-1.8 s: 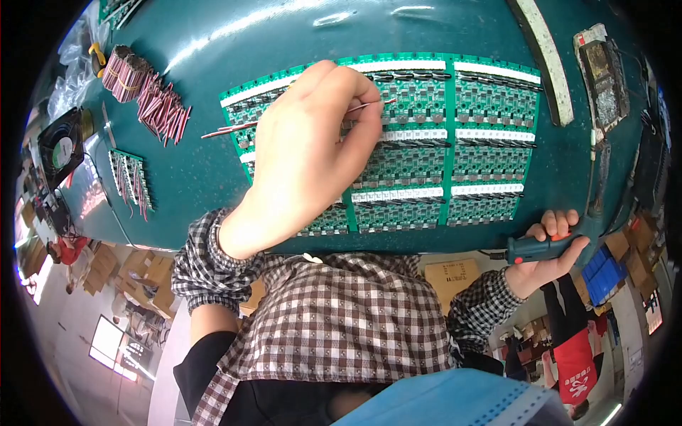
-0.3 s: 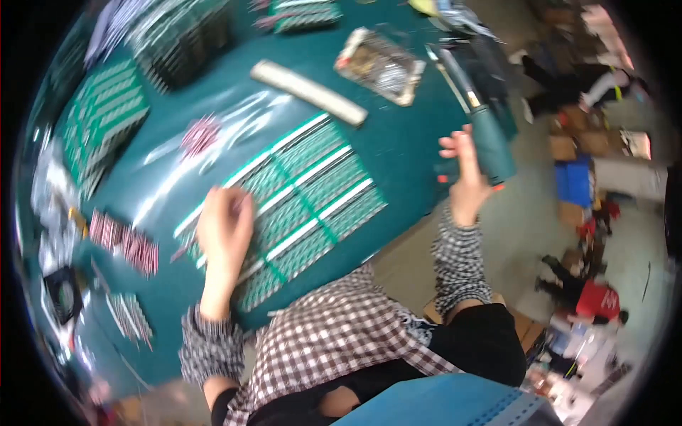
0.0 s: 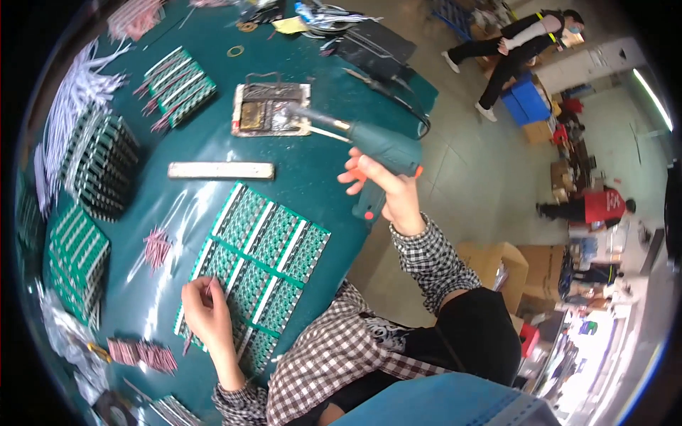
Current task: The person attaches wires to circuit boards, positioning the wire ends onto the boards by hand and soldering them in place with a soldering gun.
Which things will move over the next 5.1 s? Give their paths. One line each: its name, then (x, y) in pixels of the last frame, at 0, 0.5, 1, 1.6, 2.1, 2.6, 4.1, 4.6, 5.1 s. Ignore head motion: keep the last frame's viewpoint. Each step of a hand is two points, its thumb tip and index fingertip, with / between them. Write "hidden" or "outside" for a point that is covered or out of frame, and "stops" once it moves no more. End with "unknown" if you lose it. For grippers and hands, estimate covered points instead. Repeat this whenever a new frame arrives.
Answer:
dark green soldering gun: (375, 142) (327, 181) (319, 204) (309, 227) (302, 233) (308, 236) (310, 234) (312, 232) (304, 223)
left hand: (211, 282)/(208, 285) (210, 282)/(206, 284) (216, 277)/(210, 279) (219, 274)/(213, 276) stops
right hand: (362, 158)/(353, 149) (324, 201)/(308, 195) (326, 229)/(311, 219) (315, 263)/(310, 248) (306, 267)/(303, 250) (312, 278)/(305, 254) (316, 277)/(308, 249) (317, 275)/(309, 248) (309, 259)/(307, 244)

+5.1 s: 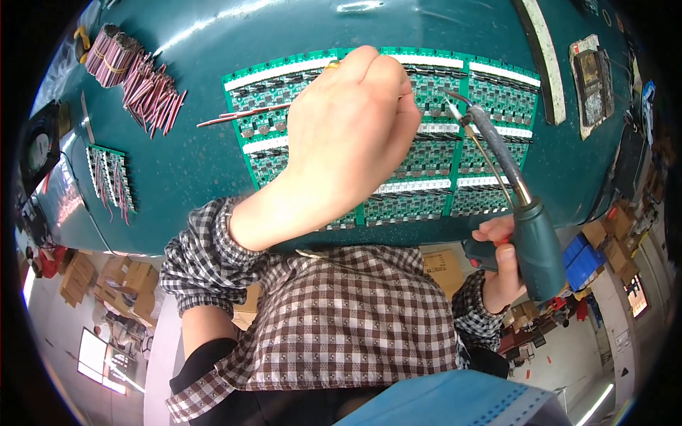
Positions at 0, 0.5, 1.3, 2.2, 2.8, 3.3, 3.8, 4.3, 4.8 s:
dark green soldering gun: (534, 223) (555, 224) (569, 223) (573, 214) (581, 208) (583, 156) (583, 210) (554, 213) (558, 216)
short red and white wire: hidden (396, 95) (379, 89) (379, 89) (379, 89) (379, 89) hidden hidden hidden
short red and white wire: hidden hidden hidden hidden hidden (491, 179) (385, 111) (402, 98) (374, 77)
left hand: (395, 97)/(392, 92) (393, 98)/(391, 91) (173, 116)/(167, 115) (233, 36)/(224, 33) (306, 63)/(306, 56) (474, 196)/(476, 182) (409, 106)/(404, 94) (409, 94)/(407, 85) (391, 77)/(387, 68)
right hand: (501, 247)/(502, 219) (533, 245)/(531, 204) (551, 242)/(541, 207) (555, 231)/(548, 201) (565, 231)/(555, 192) (506, 179)/(544, 137) (563, 226)/(561, 194) (546, 237)/(527, 202) (543, 239)/(528, 205)

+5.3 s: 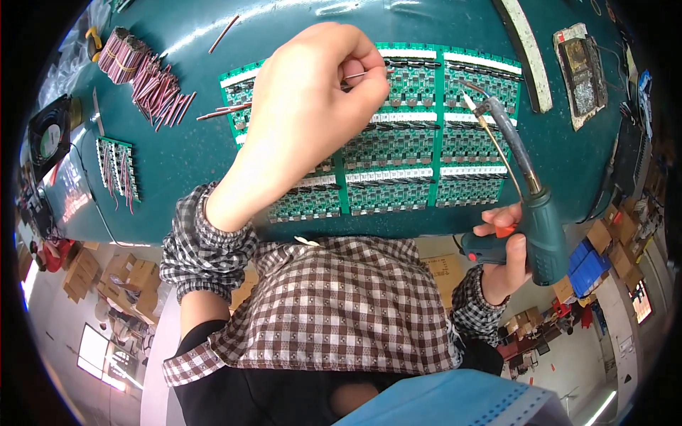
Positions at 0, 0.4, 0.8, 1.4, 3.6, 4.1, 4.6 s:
dark green soldering gun: (541, 215) (539, 217) (533, 218) (518, 216) (509, 210) (508, 210) (514, 213)
short red and white wire: (357, 76) (388, 85) (384, 87) (389, 85) hidden hidden hidden
left hand: (370, 72)/(366, 66) (386, 85)/(383, 82) stops
right hand: (515, 240)/(512, 205) (517, 240)/(513, 201) (510, 242)/(508, 205) (485, 238)/(484, 211) (470, 235)/(483, 198) (472, 234)/(477, 206) (479, 235)/(481, 212)

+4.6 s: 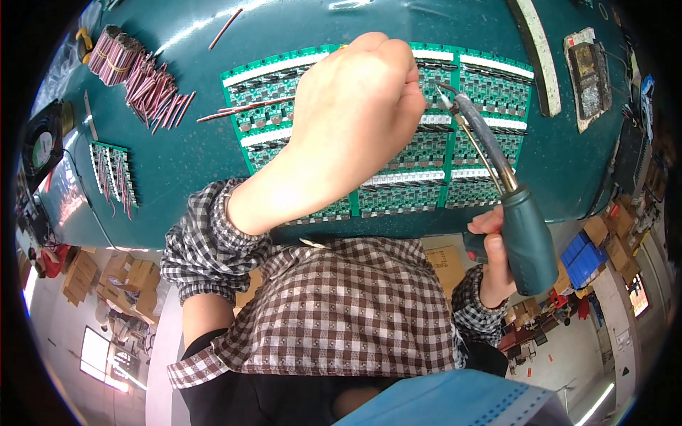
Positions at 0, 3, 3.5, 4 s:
right hand: (488, 236)/(490, 212) (475, 234)/(494, 204) stops

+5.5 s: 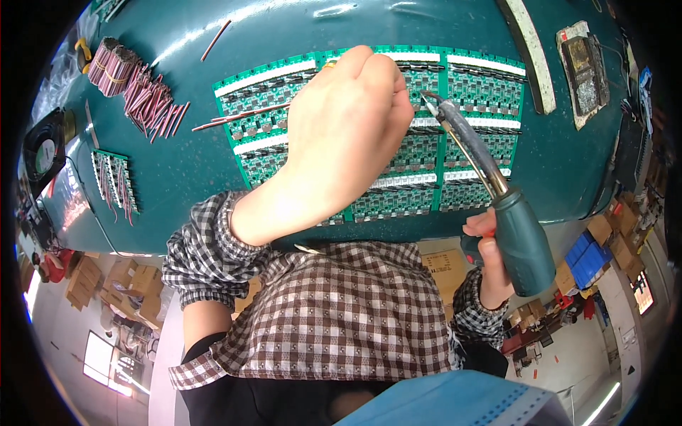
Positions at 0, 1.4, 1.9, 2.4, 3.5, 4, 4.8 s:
dark green soldering gun: (516, 216) (511, 214) (514, 216) (511, 214) (513, 214) (515, 217) (560, 219)
right hand: (483, 238)/(486, 212) (461, 241)/(491, 204) (482, 238)/(486, 212) (462, 240)/(491, 204) (477, 236)/(491, 202) (477, 238)/(490, 205) (532, 240)/(535, 203)

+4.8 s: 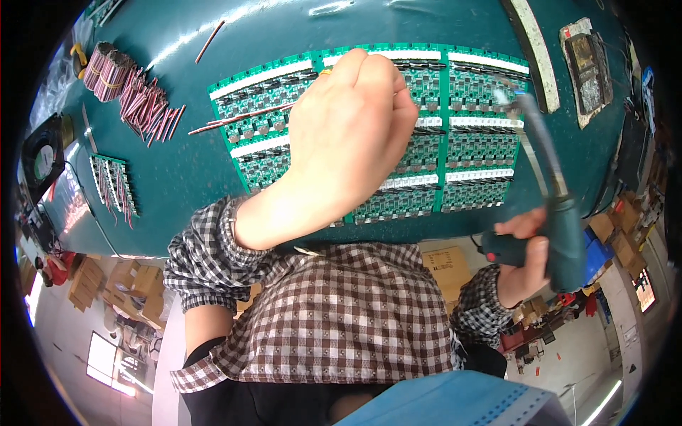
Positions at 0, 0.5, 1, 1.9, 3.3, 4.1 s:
dark green soldering gun: (564, 222) (625, 218) (603, 226) (596, 228) (551, 218) (535, 216)
short red and white wire: (210, 42) (210, 42) (223, 34) (365, 89) hidden hidden
left hand: (397, 95)/(391, 91) (288, 67)/(284, 53) (214, 51)/(205, 41) (373, 82)/(378, 66) (409, 88)/(405, 86) (409, 90)/(406, 85)
right hand: (536, 243)/(539, 205) (613, 218)/(613, 198) (589, 239)/(585, 209) (581, 250)/(577, 208) (526, 244)/(525, 201) (500, 241)/(507, 205)

